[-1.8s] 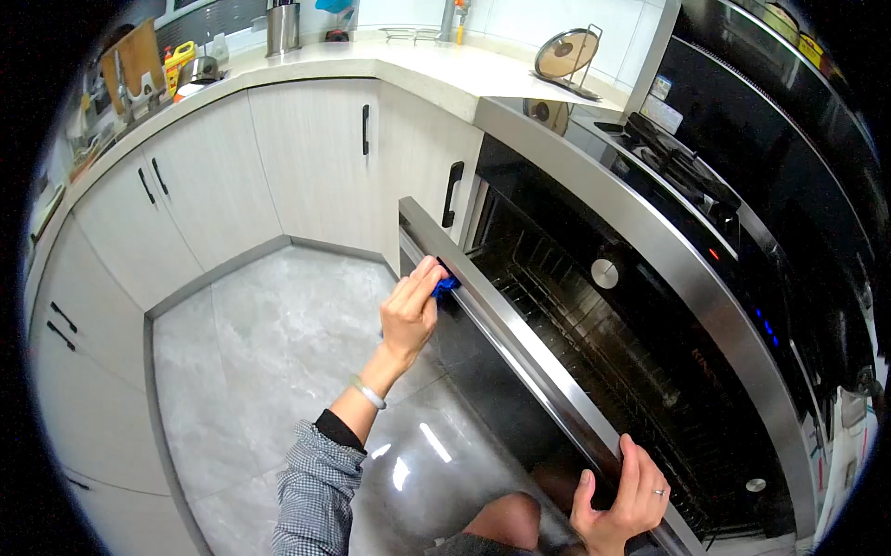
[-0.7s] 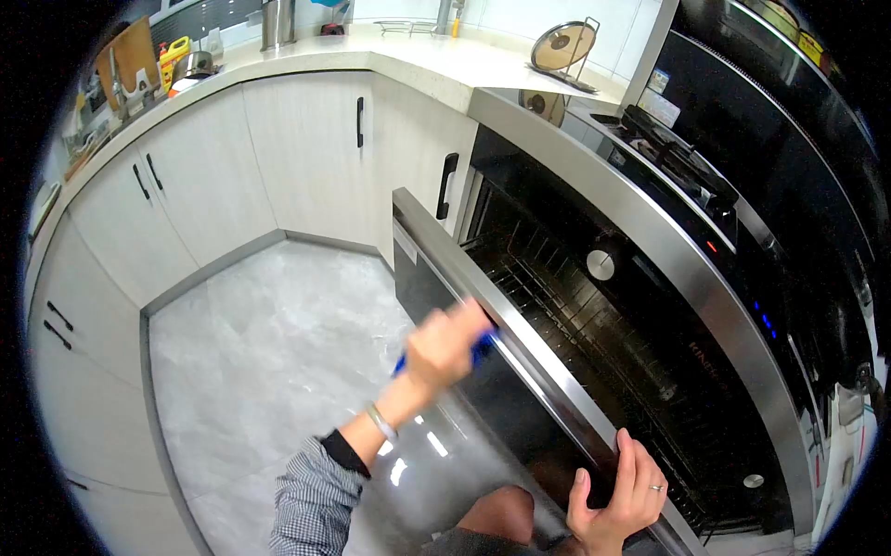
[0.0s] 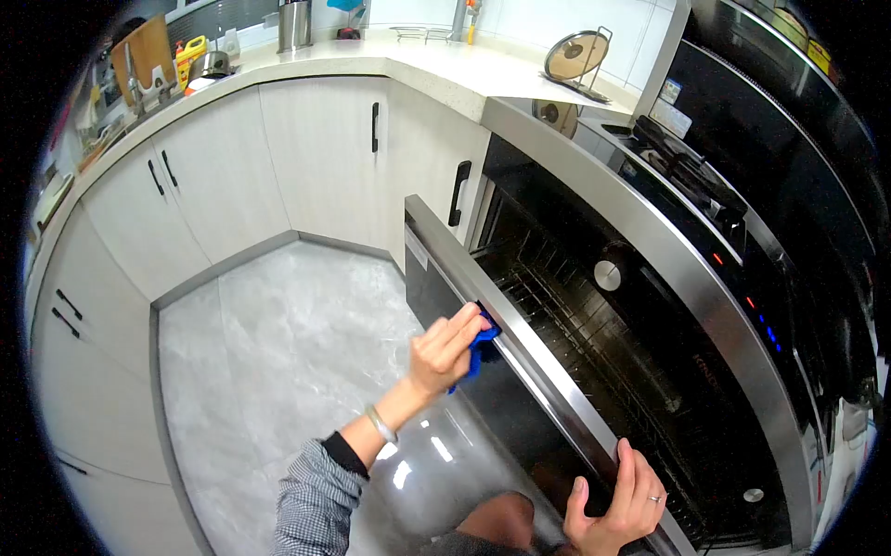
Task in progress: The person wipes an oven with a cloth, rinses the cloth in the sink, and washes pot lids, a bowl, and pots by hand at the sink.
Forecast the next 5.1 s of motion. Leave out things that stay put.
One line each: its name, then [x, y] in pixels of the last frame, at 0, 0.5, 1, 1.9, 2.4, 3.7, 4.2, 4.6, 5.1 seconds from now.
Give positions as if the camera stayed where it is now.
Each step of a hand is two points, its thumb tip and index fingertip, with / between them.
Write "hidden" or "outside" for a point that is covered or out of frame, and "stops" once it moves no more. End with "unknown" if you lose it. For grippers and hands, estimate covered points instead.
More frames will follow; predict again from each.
blue cloth: [480, 341] [441, 274] [562, 448] [706, 548] [649, 512] [600, 450] [591, 448] [543, 397] [490, 332]
left hand: [463, 338]/[483, 321] [425, 284]/[436, 253] [543, 449]/[565, 437] [629, 478]/[638, 465] [608, 408]/[600, 411] [526, 327]/[529, 329] [526, 329]/[528, 329] [488, 278]/[483, 253] [408, 202]/[419, 194]
right hand: [584, 482]/[630, 446] [589, 470]/[630, 439] [595, 476]/[635, 442] [706, 555]/[718, 542] [663, 504]/[671, 491] [606, 441]/[611, 429] [608, 445]/[610, 433] [553, 372]/[558, 362] [489, 298]/[495, 292]

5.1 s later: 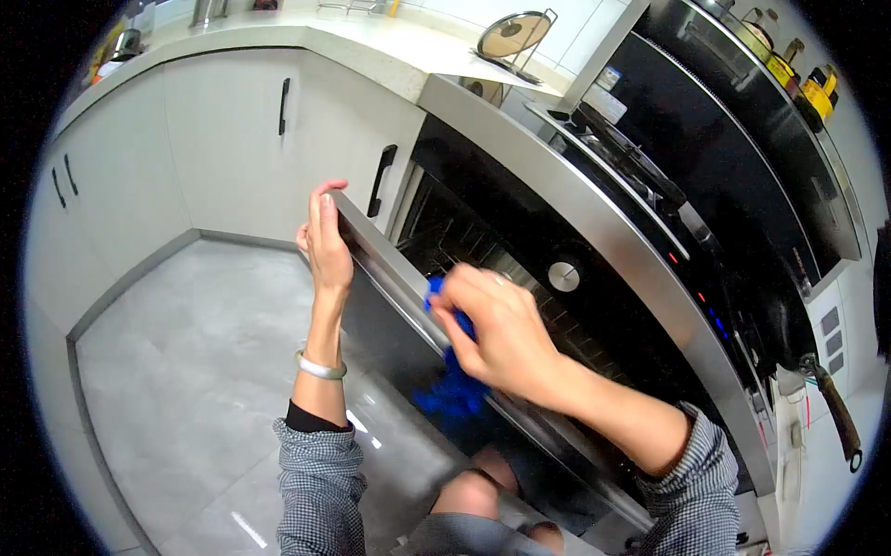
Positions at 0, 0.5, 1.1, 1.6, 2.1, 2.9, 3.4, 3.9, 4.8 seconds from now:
blue cloth: [451, 354] [349, 254] [510, 419] [629, 500] [610, 465] [623, 510] [557, 461] [693, 534] [666, 537]
left hand: [331, 198]/[341, 187] [318, 201]/[338, 194] [327, 190]/[337, 209] [312, 192]/[336, 203] [638, 430]/[631, 412] [566, 396]/[554, 384] [562, 400]/[548, 339] [598, 422]/[582, 378] [627, 473]/[609, 466]
right hand: [445, 315]/[452, 308] [322, 188]/[331, 186] [493, 369]/[497, 359] [636, 493]/[639, 482] [609, 491]/[614, 477] [608, 470]/[615, 464] [556, 423]/[565, 413] [689, 542]/[693, 535] [672, 532]/[678, 526]

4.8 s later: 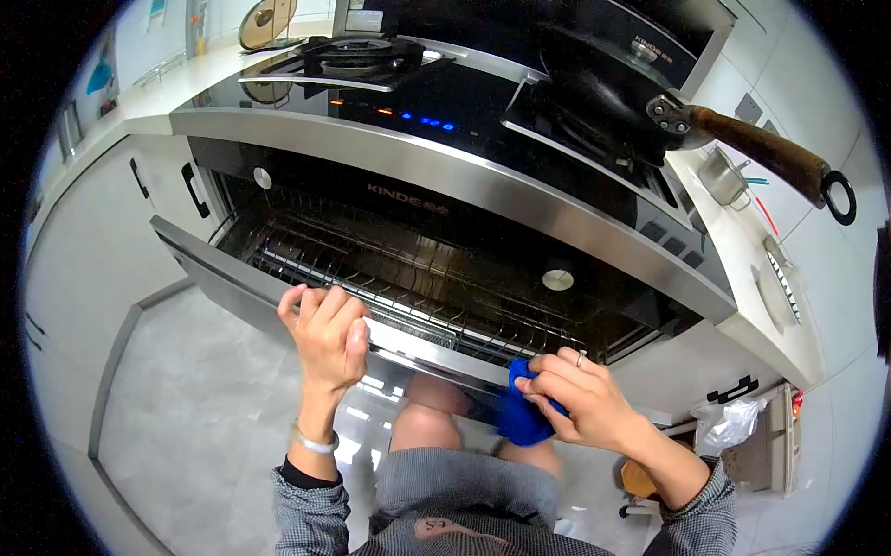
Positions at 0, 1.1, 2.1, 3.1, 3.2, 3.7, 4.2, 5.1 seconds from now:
blue cloth: [522, 407] [622, 428] [651, 476] [647, 455] [645, 458] [639, 442] [613, 435] [532, 395]
left hand: [364, 320]/[361, 321] [361, 324]/[357, 325] [490, 465]/[467, 418] [636, 453]/[652, 435] [637, 462]/[653, 441] [626, 445]/[649, 430] [601, 435]/[622, 423] [544, 410]/[535, 373]
right hand: [535, 398]/[532, 388] [632, 427]/[638, 420] [652, 472]/[654, 464] [702, 403]/[669, 376] [702, 401]/[670, 374] [705, 406]/[678, 374] stops

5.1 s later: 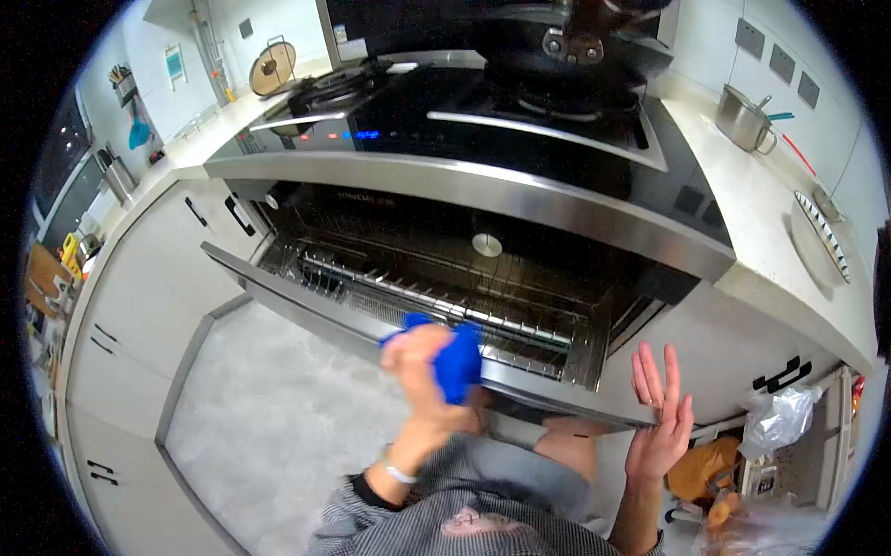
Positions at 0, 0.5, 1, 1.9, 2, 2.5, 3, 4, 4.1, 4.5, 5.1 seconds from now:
blue cloth: [452, 359] [600, 404] [606, 406] [606, 408] [606, 408] [605, 408] [603, 408] [673, 417] [684, 425] [666, 409] [663, 410]
left hand: [476, 378]/[447, 335] [599, 410]/[598, 375] [614, 412]/[600, 377] [608, 409]/[601, 379] [608, 410]/[601, 382] [608, 411]/[602, 379] [610, 418]/[603, 386] [617, 392]/[607, 393] stops
right hand: [692, 393]/[670, 347] [689, 418]/[670, 386] [655, 427]/[656, 399] [661, 420]/[655, 399] [658, 414]/[648, 396] [660, 421]/[668, 397] [687, 439]/[690, 421] [705, 399]/[701, 384] [708, 420]/[709, 398] [667, 398]/[686, 388] [658, 399]/[679, 387]

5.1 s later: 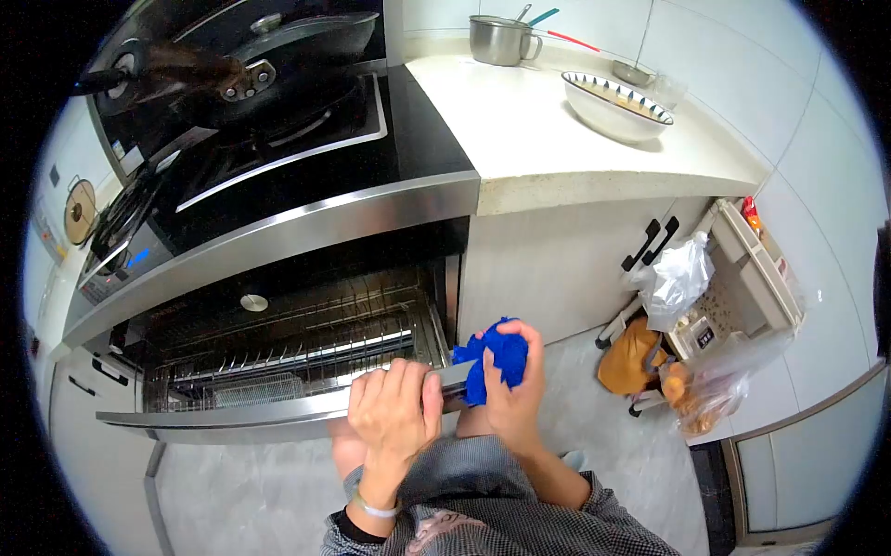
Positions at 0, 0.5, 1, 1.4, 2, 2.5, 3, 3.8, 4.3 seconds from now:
blue cloth: [496, 360] [488, 466] [395, 384] [395, 392] [465, 384] [182, 416] [157, 407] [169, 376] [336, 393]
large steel and black glass oven drawer: [266, 417] [266, 417] [266, 417] [266, 417] [266, 417] [266, 417] [256, 383] [269, 325] [279, 322]
left hand: [430, 374]/[423, 376] [498, 484]/[502, 477] [396, 405]/[416, 387] [436, 412]/[427, 398] [473, 411]/[480, 405] [196, 419]/[179, 418] [176, 407]/[166, 421] [183, 368]/[172, 385] [336, 392]/[321, 376]
right hand: [484, 353]/[501, 330] [560, 465]/[466, 418] [510, 323]/[437, 341] [510, 322]/[441, 320] [505, 324]/[446, 315] [480, 318]/[445, 299] [495, 336]/[494, 292] [485, 347]/[486, 336] [366, 336]/[363, 320]

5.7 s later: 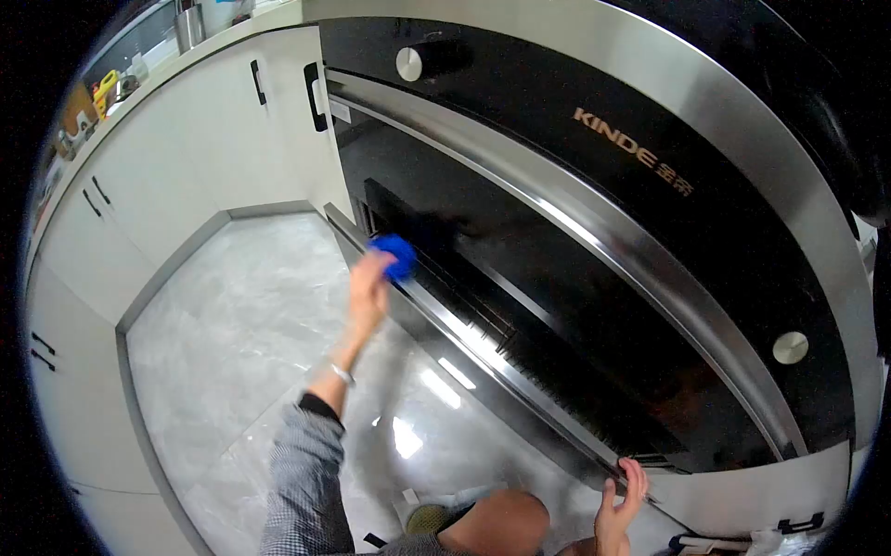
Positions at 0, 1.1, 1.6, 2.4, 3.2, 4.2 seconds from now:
blue cloth: [393, 257] [672, 503] [627, 515] outside hidden hidden
large steel and black glass oven drawer: [536, 257] [536, 257] [540, 269] [474, 334] [472, 353] [472, 353]
steel-edged oven drawer with wire rack: [466, 354] [533, 405] [560, 424] hidden hidden hidden
left hand: [379, 280]/[391, 260] [643, 532]/[661, 520] [626, 536]/[636, 522] outside unknown
right hand: [610, 481]/[621, 465] [689, 515]/[693, 495] [786, 414]/[774, 392] [766, 490]/[734, 483] outside [301, 112]/[294, 127]

